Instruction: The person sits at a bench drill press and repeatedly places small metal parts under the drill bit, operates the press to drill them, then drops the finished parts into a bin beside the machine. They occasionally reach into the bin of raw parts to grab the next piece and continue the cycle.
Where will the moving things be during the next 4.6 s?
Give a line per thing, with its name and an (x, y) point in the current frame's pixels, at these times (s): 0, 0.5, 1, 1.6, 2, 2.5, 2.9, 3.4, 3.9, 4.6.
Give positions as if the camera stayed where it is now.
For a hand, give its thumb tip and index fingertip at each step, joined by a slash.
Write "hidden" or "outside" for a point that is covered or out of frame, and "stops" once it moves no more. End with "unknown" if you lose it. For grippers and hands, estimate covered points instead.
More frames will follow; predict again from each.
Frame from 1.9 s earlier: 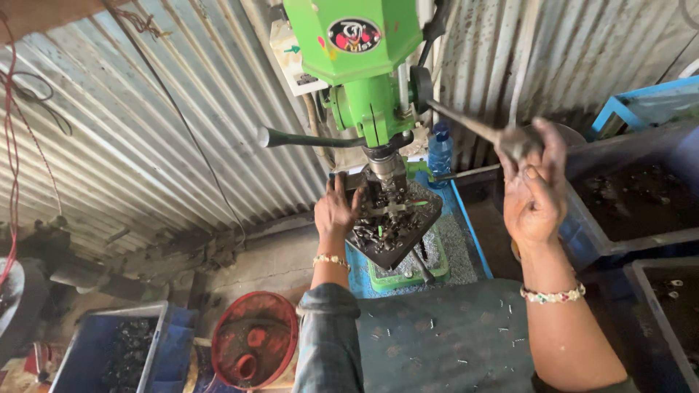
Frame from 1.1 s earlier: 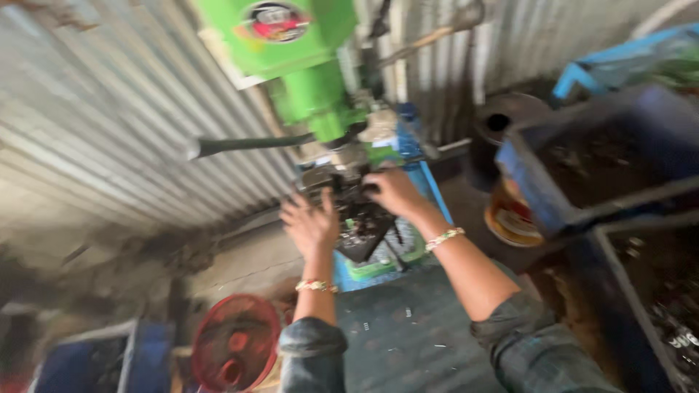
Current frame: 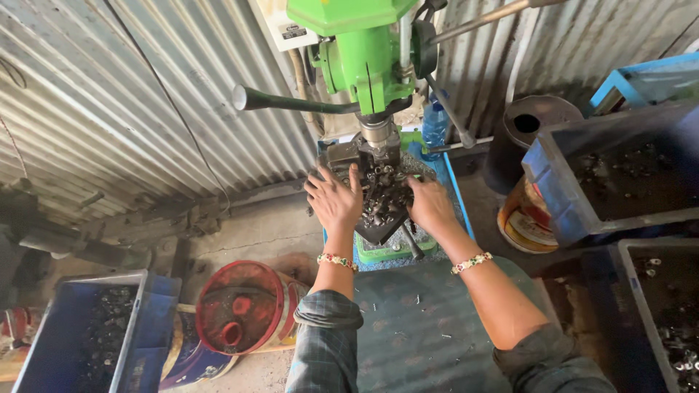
drill press feed handle: (481, 22) (481, 22) (481, 22) (481, 22) (481, 22) (481, 22) (474, 27) (472, 73) (477, 76) (477, 83)
small dark metal parts: (411, 188) (425, 193) (402, 171) (390, 165) (391, 164) (382, 162) stops
left hand: (353, 166)/(316, 166) (354, 166)/(317, 161) (355, 166)/(318, 159) (355, 164)/(320, 157) (356, 165)/(321, 158) (351, 163)/(310, 156) (351, 161)/(330, 152) (353, 157)/(330, 142) (358, 156)/(336, 147) (358, 155)/(336, 145)
right hand: (409, 205)/(408, 182) (423, 189)/(420, 174) (401, 184)/(405, 154) (393, 179)/(398, 146) (390, 172)/(406, 140) (493, 152)/(510, 150) (563, 18)/outside (546, 75)/(542, 45) (552, 86)/(546, 60) (551, 97)/(543, 70)

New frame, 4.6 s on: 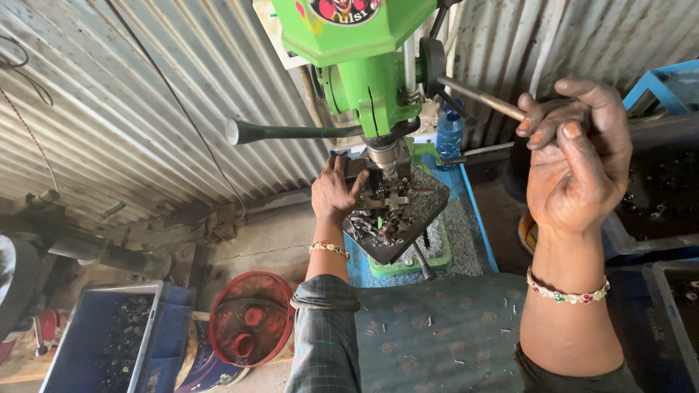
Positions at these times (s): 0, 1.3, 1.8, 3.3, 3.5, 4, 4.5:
drill press feed handle: (491, 102) (492, 110) (487, 112) (481, 48) stops
small dark metal parts: (391, 180) (391, 180) (391, 180) (570, 165) hidden hidden hidden
small dark metal parts: hidden hidden hidden hidden hidden (389, 212) (412, 201)
left hand: (368, 171)/(346, 160) (369, 170)/(348, 159) (368, 170)/(346, 158) (364, 184)/(324, 178) stops
right hand: (573, 122)/(564, 91) (570, 143)/(565, 111) (567, 155)/(559, 121) (557, 170)/(568, 165) (475, 213)/(475, 204) (397, 225)/(392, 220) (400, 204)/(406, 196)

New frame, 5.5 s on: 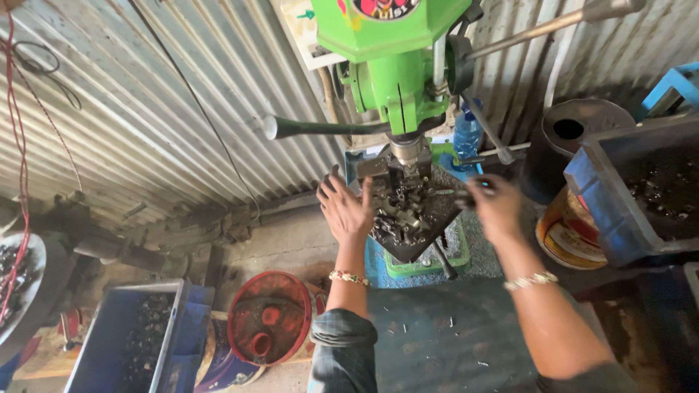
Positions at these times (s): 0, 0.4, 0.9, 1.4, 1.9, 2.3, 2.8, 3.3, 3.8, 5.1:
drill press feed handle: (526, 35) (526, 35) (519, 78) (520, 86) (522, 91) (521, 94) (521, 98) (521, 100) (520, 102) (518, 36)
left hand: (374, 176)/(332, 171) (383, 171)/(362, 162) (383, 172)/(363, 165) (380, 172)/(361, 163) (380, 171)/(361, 163) (381, 172)/(361, 164) (380, 171)/(361, 163) (380, 171)/(360, 165) (381, 171)/(360, 164) (384, 181)/(342, 174)
right hand: (470, 182)/(467, 180) (676, 45)/(676, 43) (604, 66)/(587, 50) (595, 98)/(575, 84) (591, 108)/(568, 95) (587, 117)/(568, 103) (586, 125)/(568, 114) (582, 132)/(564, 122) (581, 137)/(564, 125) (421, 189)/(423, 167)

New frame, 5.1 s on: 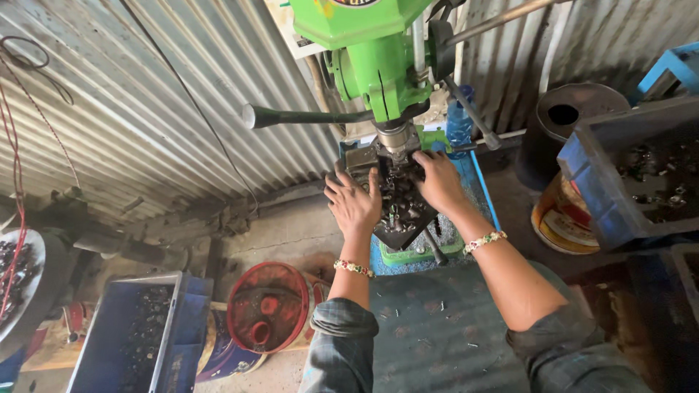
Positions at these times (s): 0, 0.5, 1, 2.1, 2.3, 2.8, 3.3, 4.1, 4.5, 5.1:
drill press feed handle: (502, 19) (502, 19) (502, 19) (502, 19) (502, 19) (502, 19) (507, 29) (497, 67) (501, 69) (503, 76)
small dark metal parts: (413, 171) (528, 175) hidden hidden hidden hidden hidden hidden hidden hidden
small dark metal parts: hidden hidden (401, 217) (416, 177) (415, 167) (402, 167) stops
left hand: (375, 170)/(333, 163) (374, 169)/(333, 167) (374, 171)/(336, 171) (376, 169)/(339, 164) (377, 168)/(338, 163) (377, 161)/(346, 144) (380, 161)/(356, 146) stops
right hand: (413, 176)/(414, 154) (531, 178)/(535, 172) (404, 237)/(396, 221) (413, 177)/(414, 165) (409, 167)/(413, 160) (528, 147)/(546, 142) outside/(594, 5) (602, 80)/(565, 110) (601, 87)/(563, 116) (598, 99)/(561, 123)

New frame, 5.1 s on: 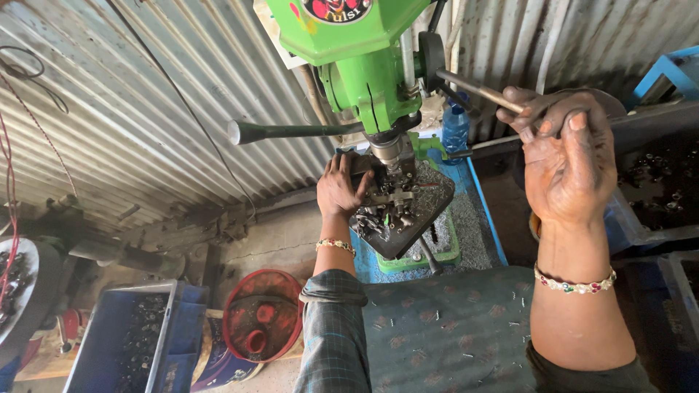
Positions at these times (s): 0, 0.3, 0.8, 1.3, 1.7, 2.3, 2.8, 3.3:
drill press feed handle: (486, 94) (488, 97) (487, 98) (488, 103) (481, 113) (477, 39) stops
small dark metal parts: (395, 179) (395, 179) (395, 179) (395, 179) (395, 179) (417, 182) (441, 214) hidden
left hand: (372, 172)/(353, 157) (372, 171)/(353, 157) (372, 171)/(353, 156) (372, 170)/(353, 156) (371, 165)/(350, 150) (363, 175)/(322, 174) stops
right hand: (582, 115)/(547, 138) (584, 122)/(549, 144) (582, 129)/(548, 150) (581, 136)/(548, 156) (578, 150)/(548, 176) (420, 192)/(422, 173) (436, 226)/(434, 216) (445, 233)/(435, 221)

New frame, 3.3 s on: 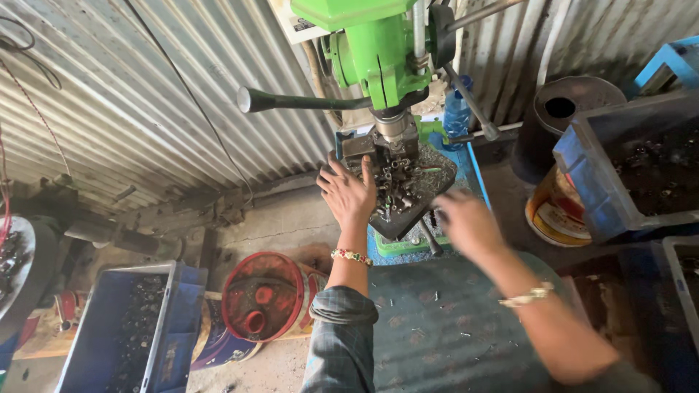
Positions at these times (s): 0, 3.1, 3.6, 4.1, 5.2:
drill press feed handle: (486, 12) hidden hidden hidden (510, 48)

